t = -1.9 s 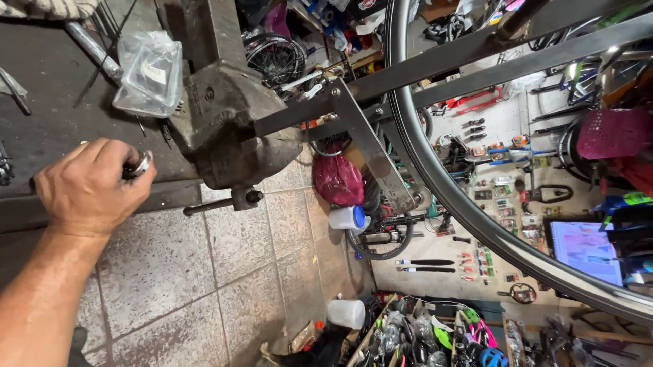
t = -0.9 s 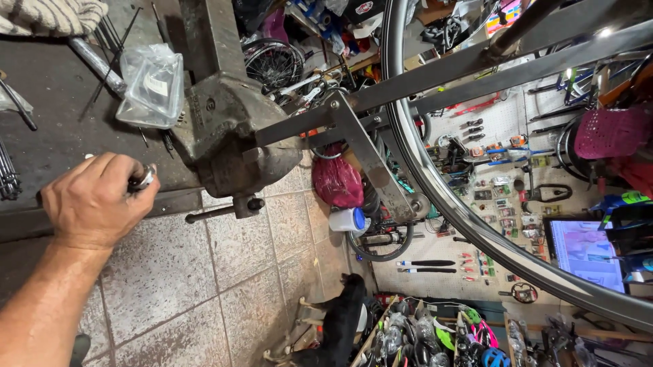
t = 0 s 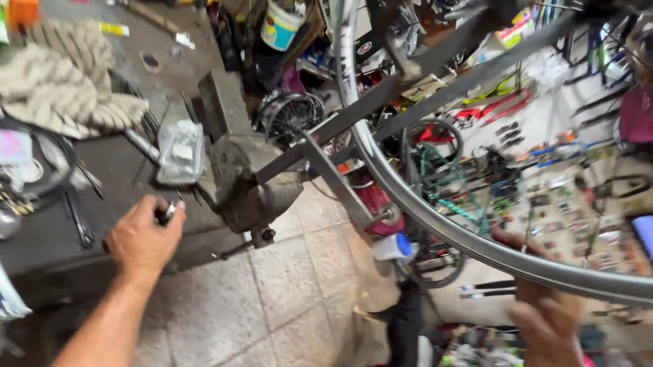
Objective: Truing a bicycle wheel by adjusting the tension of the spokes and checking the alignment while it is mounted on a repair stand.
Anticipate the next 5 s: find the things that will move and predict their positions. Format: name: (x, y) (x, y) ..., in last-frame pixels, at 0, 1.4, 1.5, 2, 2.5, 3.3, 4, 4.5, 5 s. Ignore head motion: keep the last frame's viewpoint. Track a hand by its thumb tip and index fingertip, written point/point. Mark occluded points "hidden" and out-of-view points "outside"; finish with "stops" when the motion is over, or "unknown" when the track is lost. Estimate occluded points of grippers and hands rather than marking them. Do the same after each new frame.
black spoked bicycle wheel: (500, 112) outside outside outside outside outside outside outside outside
round silver spoke wrench: (166, 213) outside outside outside outside outside outside outside outside
left hand: (179, 205)/(162, 212) outside outside outside outside outside outside outside outside
right hand: (504, 302)/(507, 236) outside outside outside outside outside outside outside outside

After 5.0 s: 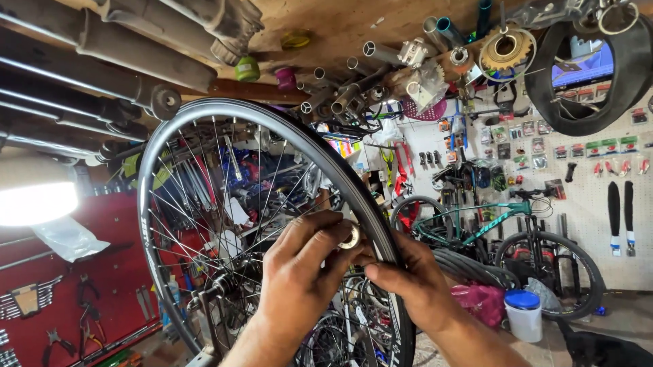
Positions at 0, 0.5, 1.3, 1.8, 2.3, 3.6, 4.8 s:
round silver spoke wrench: (347, 234) (346, 236) (354, 235) (357, 236) (347, 235) (349, 247) (328, 233)
left hand: (361, 246)/(348, 229) (370, 256)/(350, 236) (357, 247)/(352, 226) (356, 248)/(357, 251) (360, 237)/(343, 236) (370, 264)/(347, 233) (329, 242)/(331, 225)
right hand: (369, 269)/(353, 243) (370, 272)/(365, 240) (372, 273)/(373, 223) (372, 275)/(378, 213) (372, 275)/(372, 217) (377, 293)/(366, 240) (356, 249)/(331, 207)

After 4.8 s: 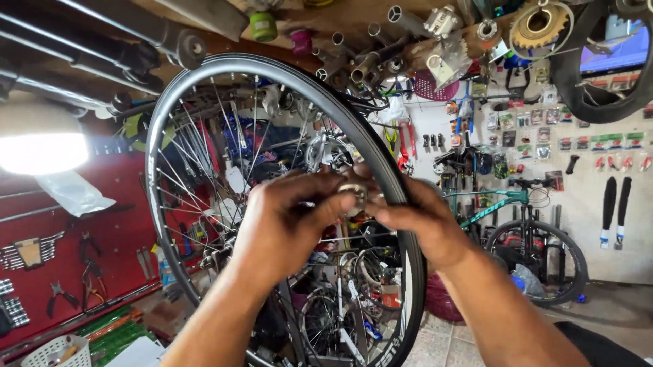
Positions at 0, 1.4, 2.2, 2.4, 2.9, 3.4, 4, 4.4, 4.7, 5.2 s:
black spoked bicycle wheel: (284, 216) (293, 214) (292, 216) (296, 211) (292, 212) (289, 213) (284, 213) (284, 211) (282, 212) (289, 217)
round silver spoke wrench: (352, 198) (365, 188) (359, 188) (359, 186) (359, 196) (365, 202) (360, 193) (366, 198) (362, 201) (344, 193)
left hand: (354, 207)/(355, 191) (368, 196)/(363, 183) (359, 187)/(361, 177) (362, 185)/(357, 176) (366, 205)/(348, 202) (364, 214)/(359, 203) (374, 212)/(345, 219) (370, 197)/(354, 206) (370, 235)/(364, 203) (357, 206)/(342, 189)
right hand: (378, 216)/(354, 173) (389, 235)/(378, 183) (382, 222)/(364, 188) (384, 219)/(368, 181) (385, 226)/(388, 187) (389, 233)/(379, 200) (389, 239)/(371, 195) (391, 234)/(382, 195) (391, 243)/(368, 192) (385, 224)/(355, 181)

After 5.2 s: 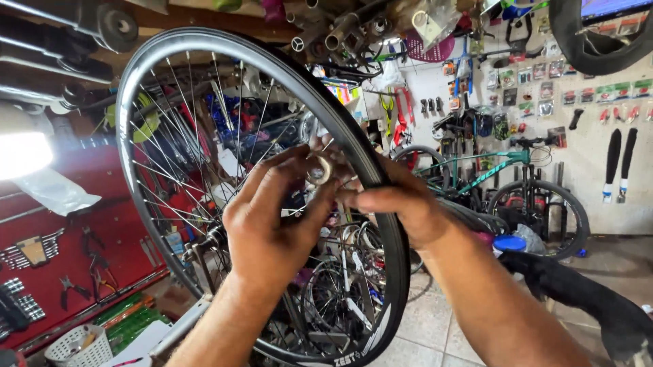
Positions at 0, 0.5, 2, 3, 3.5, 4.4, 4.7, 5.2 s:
black spoked bicycle wheel: (260, 199) (262, 197) (259, 196) (262, 195) (265, 195) (271, 182) (270, 190) (268, 190)
round silver spoke wrench: (318, 169) (328, 158) (336, 174) (337, 185) (316, 147) (332, 165) stops
left hand: (333, 183)/(316, 165) (346, 169)/(327, 145) (350, 192)/(322, 160) (353, 197)/(343, 184) (330, 158)/(318, 132) (339, 184)/(342, 165) (342, 163)/(320, 162) (350, 187)/(328, 160)
right hand: (364, 200)/(330, 156) (366, 206)/(338, 161) (373, 236)/(341, 161) (369, 229)/(343, 165) (360, 186)/(329, 150) (368, 206)/(352, 151) (363, 192)/(362, 141) (372, 212)/(348, 145)

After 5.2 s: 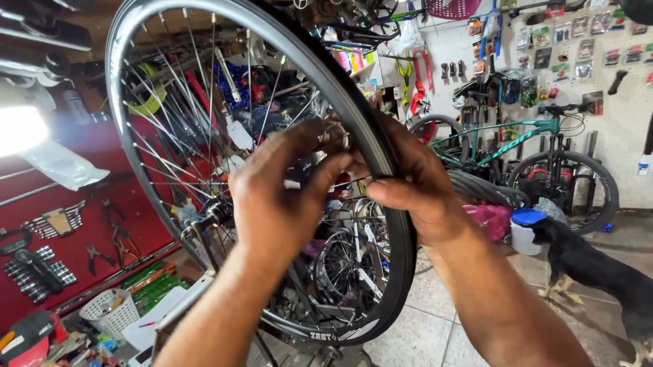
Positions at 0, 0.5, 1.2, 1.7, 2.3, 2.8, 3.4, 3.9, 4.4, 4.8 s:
round silver spoke wrench: (333, 138) (341, 142) (324, 141) (324, 136) (335, 142) (339, 148) (339, 159) (335, 155) (340, 154) (343, 152)
left hand: (352, 161)/(327, 130) (345, 142)/(328, 142) (345, 153)/(322, 134) (348, 148)/(321, 122) (367, 153)/(334, 122) (350, 166)/(341, 151) (336, 171)/(335, 152) (359, 167)/(328, 129) (352, 168)/(320, 161) (349, 181)/(344, 163)
right hand: (375, 190)/(351, 113) (370, 184)/(369, 121) (380, 224)/(353, 158) (384, 228)/(360, 145) (369, 187)/(351, 132) (366, 197)/(364, 133) (373, 213)/(362, 145) (371, 204)/(348, 161) (372, 205)/(365, 150) (371, 211)/(356, 138)

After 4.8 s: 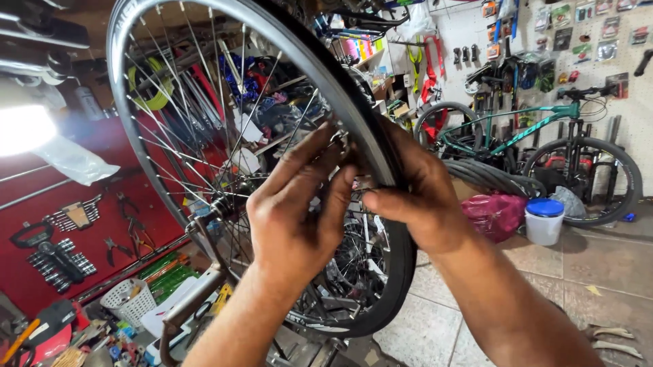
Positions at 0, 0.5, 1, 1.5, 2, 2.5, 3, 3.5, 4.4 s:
black spoked bicycle wheel: (261, 157) (250, 165) (252, 160) (257, 160) (251, 165) (247, 166) (249, 167) (256, 159) (254, 161)
round silver spoke wrench: (339, 140) (334, 162) (326, 132) (337, 138) (332, 139) (328, 157) (323, 145) (334, 145) (343, 158)
left hand: (346, 169)/(340, 152) (333, 161)/(340, 148) (341, 146)/(324, 121) (355, 152)/(321, 136) (340, 163)/(338, 154) (323, 168)/(326, 151) (340, 155)/(319, 132) (360, 162)/(319, 141) (349, 186)/(344, 169)
right hand: (367, 199)/(354, 126) (367, 190)/(341, 128) (369, 184)/(344, 143) (369, 188)/(358, 128) (364, 198)/(348, 124) (364, 205)/(354, 139) (363, 182)/(350, 165) (364, 182)/(352, 138) (373, 207)/(360, 140)

